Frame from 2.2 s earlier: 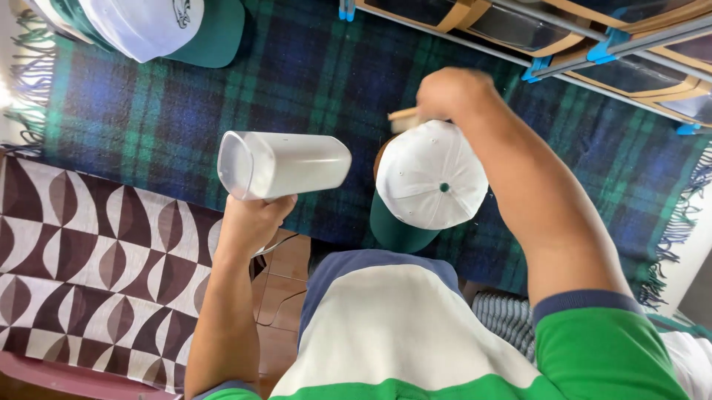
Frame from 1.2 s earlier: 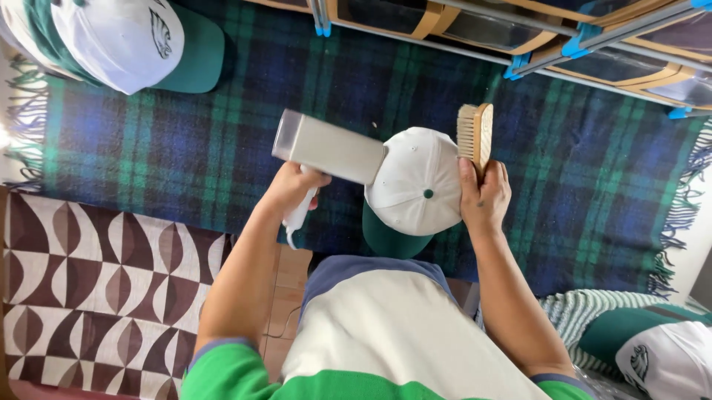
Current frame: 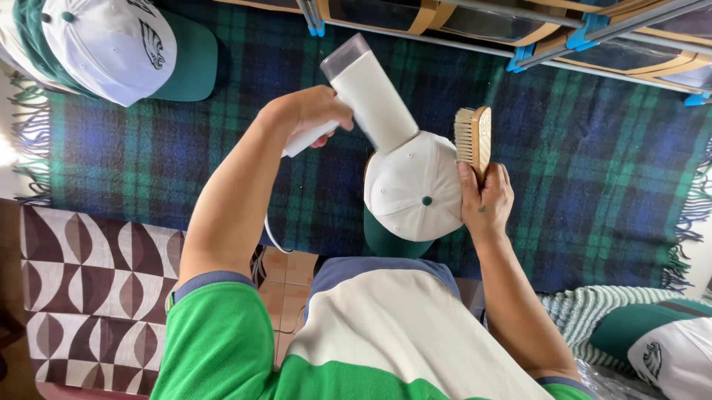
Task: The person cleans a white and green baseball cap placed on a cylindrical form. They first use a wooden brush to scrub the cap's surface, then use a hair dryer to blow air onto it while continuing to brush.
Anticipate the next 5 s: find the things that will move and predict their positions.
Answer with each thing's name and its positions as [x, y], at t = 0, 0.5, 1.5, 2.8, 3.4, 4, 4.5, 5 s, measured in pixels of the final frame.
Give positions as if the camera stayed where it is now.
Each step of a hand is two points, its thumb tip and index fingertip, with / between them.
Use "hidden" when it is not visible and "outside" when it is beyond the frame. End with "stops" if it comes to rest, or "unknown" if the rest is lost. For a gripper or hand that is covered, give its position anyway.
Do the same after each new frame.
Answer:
white handheld steamer (dryer): [367, 96] [359, 105] [418, 232] [350, 251] [345, 243] [347, 249] [345, 242] [319, 185]
wooden bristle brush: [476, 144] [473, 141] [472, 131] [452, 130] [453, 129] [459, 127] [457, 125] [453, 126]
left hand: [352, 129]/[342, 123] [347, 148]/[334, 127] [388, 252]/[372, 243] [328, 243]/[329, 238] [332, 229]/[329, 224] [368, 265]/[355, 247] [365, 254]/[368, 256] [336, 206]/[330, 214]
right hand: [460, 166]/[478, 182] [460, 163]/[476, 181] [460, 158]/[473, 163] [446, 155]/[469, 157] [448, 156]/[472, 159] [452, 154]/[474, 158] [445, 151]/[471, 159] [442, 151]/[469, 158]

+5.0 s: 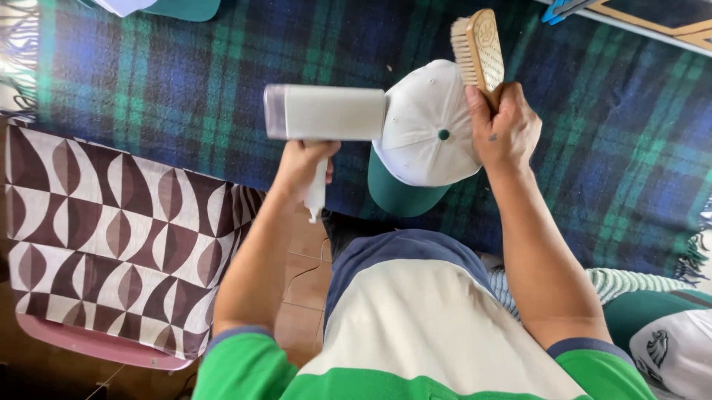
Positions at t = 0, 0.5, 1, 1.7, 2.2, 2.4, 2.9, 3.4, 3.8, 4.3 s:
white handheld steamer (dryer): [325, 113] [387, 170] [395, 158] [255, 145] [359, 178] [441, 197] [515, 183] [522, 115] [577, 147] [565, 180]
wooden bristle brush: [481, 60] [484, 56] [480, 61] [364, 188] [567, 156] [518, 85] [514, 85] [520, 155] [536, 150] [576, 135]
left hand: [342, 139]/[334, 149] [376, 202]/[357, 171] [359, 180]/[363, 160] [280, 160]/[274, 156] [336, 198]/[331, 180] [402, 209]/[395, 185] [455, 189]/[447, 167] [505, 172]/[492, 151] [543, 199]/[528, 165] [437, 97]/[445, 79]
right hand: [465, 89]/[494, 101] [466, 87]/[493, 101] [470, 92]/[489, 104] [393, 209]/[385, 189] [536, 174]/[551, 178] [495, 116]/[502, 124] [495, 113]/[493, 116] [502, 165]/[515, 165] [537, 199]/[525, 191] [553, 205]/[539, 202]

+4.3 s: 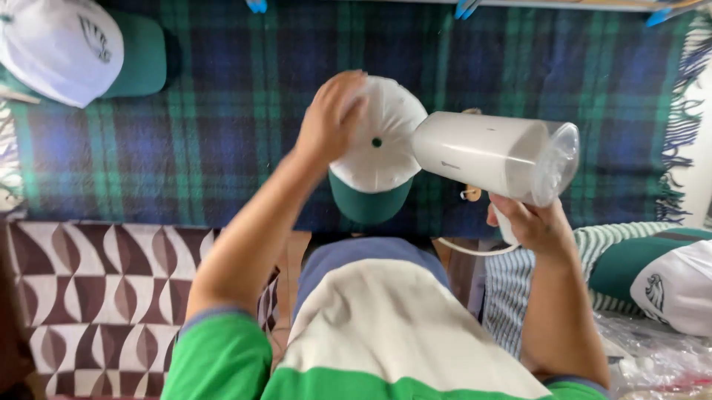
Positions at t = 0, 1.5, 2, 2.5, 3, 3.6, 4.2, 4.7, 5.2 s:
white handheld steamer (dryer): [495, 158] [482, 67] [468, 119] [463, 154] [481, 109] [464, 146] [421, 214] [440, 220] [423, 226]
left hand: [364, 112]/[367, 95] [364, 80]/[382, 86] [369, 80]/[379, 79] [371, 80]/[381, 81] [369, 82]/[380, 83] [362, 86]/[364, 91] [337, 184]/[342, 187] [337, 183]/[344, 187] [336, 186]/[340, 194]
right hand: [490, 182]/[481, 183] [491, 93]/[485, 106] [469, 171]/[472, 165] [459, 189]/[478, 186] [491, 128]/[480, 142] [465, 187]/[475, 200] [422, 244]/[441, 240] [425, 239]/[423, 237] [414, 239]/[396, 242]

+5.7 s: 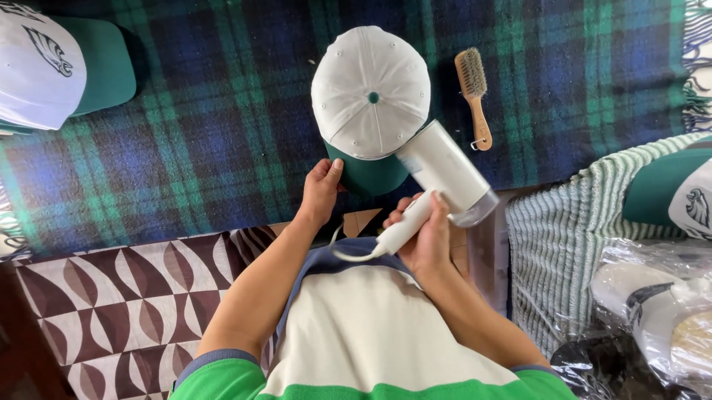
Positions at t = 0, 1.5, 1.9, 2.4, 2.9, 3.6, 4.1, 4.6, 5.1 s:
white handheld steamer (dryer): [445, 174] [495, 75] [437, 154] [276, 184] [314, 190] [335, 200] [350, 198] [345, 130] [354, 29]
left hand: [337, 162]/[342, 170] [336, 166]/[343, 172] [373, 209]/[371, 198] [331, 219]/[326, 201] [348, 203]/[357, 207] [361, 208]/[371, 212] [369, 198]/[358, 197] [340, 174]/[314, 158] [348, 94]/[310, 76]
right hand: [432, 195]/[414, 200] [486, 101]/[485, 111] [448, 182]/[440, 181] [383, 121]/[379, 97] [351, 30]/[355, 43] [349, 28]/[358, 42] [349, 29]/[352, 39] [359, 18]/[363, 40] [373, 26]/[375, 38]

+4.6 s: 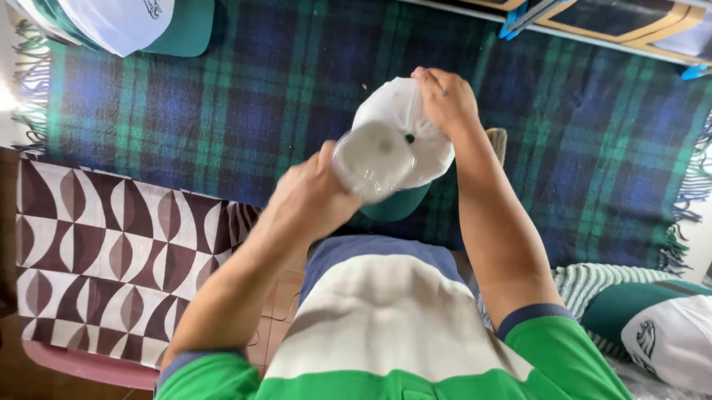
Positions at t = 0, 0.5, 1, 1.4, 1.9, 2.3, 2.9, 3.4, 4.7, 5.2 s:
white handheld steamer (dryer): [374, 159] [412, 83] [325, 169] [299, 141] [387, 99] [394, 108] [411, 14] [427, 83] [319, 70] [382, 79]
left hand: [355, 193]/[339, 171] [388, 131]/[362, 104] [329, 192]/[313, 187] [310, 166]/[310, 160] [360, 142]/[335, 117] [363, 149]/[343, 110] [389, 61]/[379, 58] [392, 122]/[375, 91] [310, 100]/[310, 88] [366, 124]/[341, 100]
right hand: [417, 72]/[413, 89] [426, 82]/[424, 91] [430, 77]/[423, 91] [422, 73]/[415, 82] [412, 85]/[405, 94] [417, 87]/[411, 91] [451, 75]/[434, 88] [439, 106]/[441, 98] [424, 85]/[416, 81] [438, 96]/[428, 90]

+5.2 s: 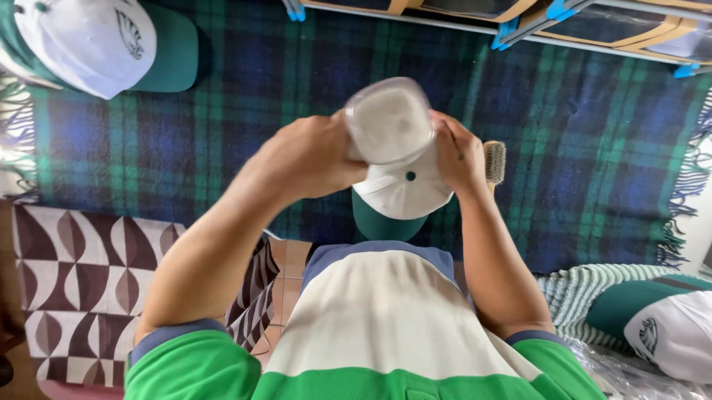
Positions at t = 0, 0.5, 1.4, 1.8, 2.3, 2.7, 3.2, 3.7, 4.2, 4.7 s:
white handheld steamer (dryer): [388, 122] [311, 200] [385, 233] [435, 246] [467, 269] [457, 247] [361, 248] [374, 251] [471, 239] [365, 249]
left hand: [376, 171]/[347, 142] [317, 224]/[315, 228] [384, 265]/[375, 270] [407, 137]/[418, 117] [385, 105]/[398, 99] [352, 206]/[358, 203] [329, 201]/[358, 212] [338, 206]/[354, 213] [352, 210]/[358, 208] [351, 208]/[363, 210]
right hand: [442, 123]/[431, 115] [438, 116]/[430, 113] [392, 274]/[407, 239] [434, 295]/[450, 256] [458, 312]/[470, 280] [444, 285]/[454, 258] [377, 281]/[390, 254] [396, 276]/[410, 258] [481, 260]/[489, 249] [395, 277]/[393, 260]

